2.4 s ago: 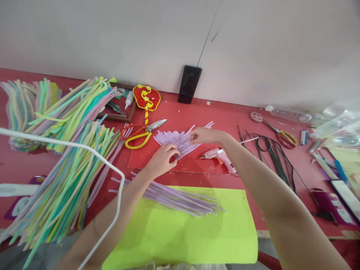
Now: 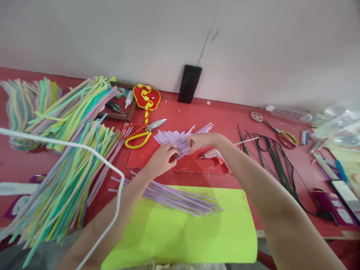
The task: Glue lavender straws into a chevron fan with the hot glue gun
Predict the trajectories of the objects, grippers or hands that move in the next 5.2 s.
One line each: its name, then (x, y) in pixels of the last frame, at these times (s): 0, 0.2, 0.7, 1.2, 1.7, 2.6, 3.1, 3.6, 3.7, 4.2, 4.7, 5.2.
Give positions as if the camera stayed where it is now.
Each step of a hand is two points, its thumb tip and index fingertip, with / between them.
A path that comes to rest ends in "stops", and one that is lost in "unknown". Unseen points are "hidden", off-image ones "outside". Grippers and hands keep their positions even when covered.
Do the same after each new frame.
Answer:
right hand: (189, 155)/(191, 147) (187, 155)/(191, 148) (186, 155)/(193, 148) (184, 156)/(185, 152) (184, 156)/(186, 153) unknown

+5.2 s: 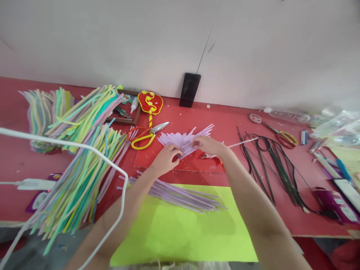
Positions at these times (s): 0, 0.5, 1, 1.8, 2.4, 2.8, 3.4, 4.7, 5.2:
pink hot glue gun: (211, 154) (211, 154) (221, 155) (216, 144) (218, 143) (203, 147) (198, 145) (207, 144) (206, 150)
left hand: (178, 158)/(182, 157) (172, 153)/(180, 149) (173, 153)/(177, 151) (173, 155)/(177, 152) (176, 157)/(179, 152) (168, 149)/(169, 148) (168, 148)/(170, 138) (173, 152)/(174, 149) (177, 156)/(178, 151)
right hand: (199, 148)/(192, 147) (222, 159)/(225, 152) (220, 156)/(226, 155) (207, 149)/(218, 148) (206, 149)/(218, 146) (198, 154)/(206, 148) (193, 152)/(202, 147) (199, 152)/(209, 148) (201, 156)/(209, 151)

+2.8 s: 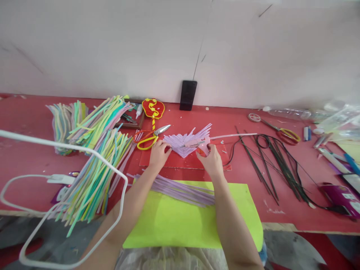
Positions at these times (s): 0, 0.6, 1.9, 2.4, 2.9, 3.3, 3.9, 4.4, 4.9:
pink hot glue gun: (200, 143) (195, 142) (202, 140) (202, 147) (194, 148) (190, 148) (186, 146) stops
left hand: (170, 149)/(171, 147) (170, 148)/(171, 139) (175, 152)/(175, 149) (178, 155)/(179, 150) (172, 152)/(177, 148) (168, 152)/(175, 146) (165, 150)/(171, 144) stops
right hand: (197, 152)/(205, 146) (193, 151)/(201, 146) (198, 150)/(208, 146) (200, 154)/(209, 150) (195, 157)/(201, 151) (191, 157)/(197, 150) (187, 156)/(192, 150) stops

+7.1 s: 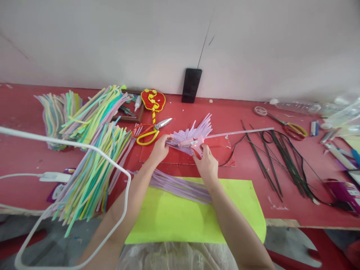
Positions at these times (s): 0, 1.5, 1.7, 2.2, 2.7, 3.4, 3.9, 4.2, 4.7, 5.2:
pink hot glue gun: (194, 143) (199, 144) (201, 145) (201, 145) stops
left hand: (165, 146)/(173, 139) (172, 147)/(176, 141) stops
right hand: (195, 153)/(198, 148) (200, 154)/(203, 149) (202, 154)/(205, 149) (203, 155)/(205, 150) (205, 155)/(207, 150) stops

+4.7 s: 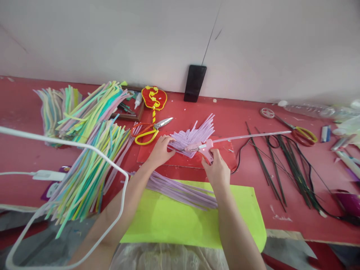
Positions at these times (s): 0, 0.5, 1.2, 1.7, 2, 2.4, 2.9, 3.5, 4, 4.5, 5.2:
pink hot glue gun: (204, 147) (205, 147) (206, 148) (208, 149) (209, 149) (210, 149) (211, 150) (214, 151) (222, 151) (223, 153) (225, 156)
left hand: (172, 150)/(176, 142) (172, 150)/(176, 142) (172, 150)/(176, 142) (172, 150)/(176, 142) (172, 150)/(176, 142) (172, 150)/(176, 142) (172, 150)/(176, 142) (172, 150)/(176, 142) (172, 150)/(176, 142) (173, 150)/(177, 146) (178, 151)/(182, 150)
right hand: (204, 159)/(207, 153) (206, 159)/(208, 153) (207, 160)/(210, 154) (208, 160)/(211, 155) (209, 160)/(212, 155) (210, 161)/(213, 156) (212, 162)/(215, 156) (215, 163)/(217, 157) (224, 162)/(227, 154) unknown

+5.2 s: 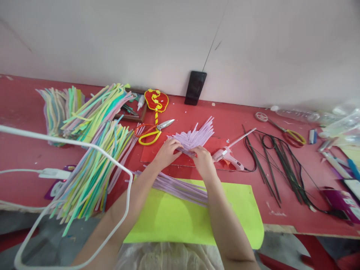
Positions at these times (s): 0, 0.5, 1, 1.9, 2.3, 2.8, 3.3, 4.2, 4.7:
left hand: (181, 151)/(184, 150) (178, 150)/(183, 149) (178, 149)/(183, 147) (169, 145)/(174, 142) (168, 145)/(174, 142) (169, 144)/(175, 143) (170, 146)/(175, 145) stops
right hand: (192, 154)/(187, 152) (192, 155)/(187, 153) (186, 152)/(182, 152) (188, 151)/(182, 154) (190, 147)/(186, 148) (188, 148)/(184, 147) (184, 151)/(181, 149) stops

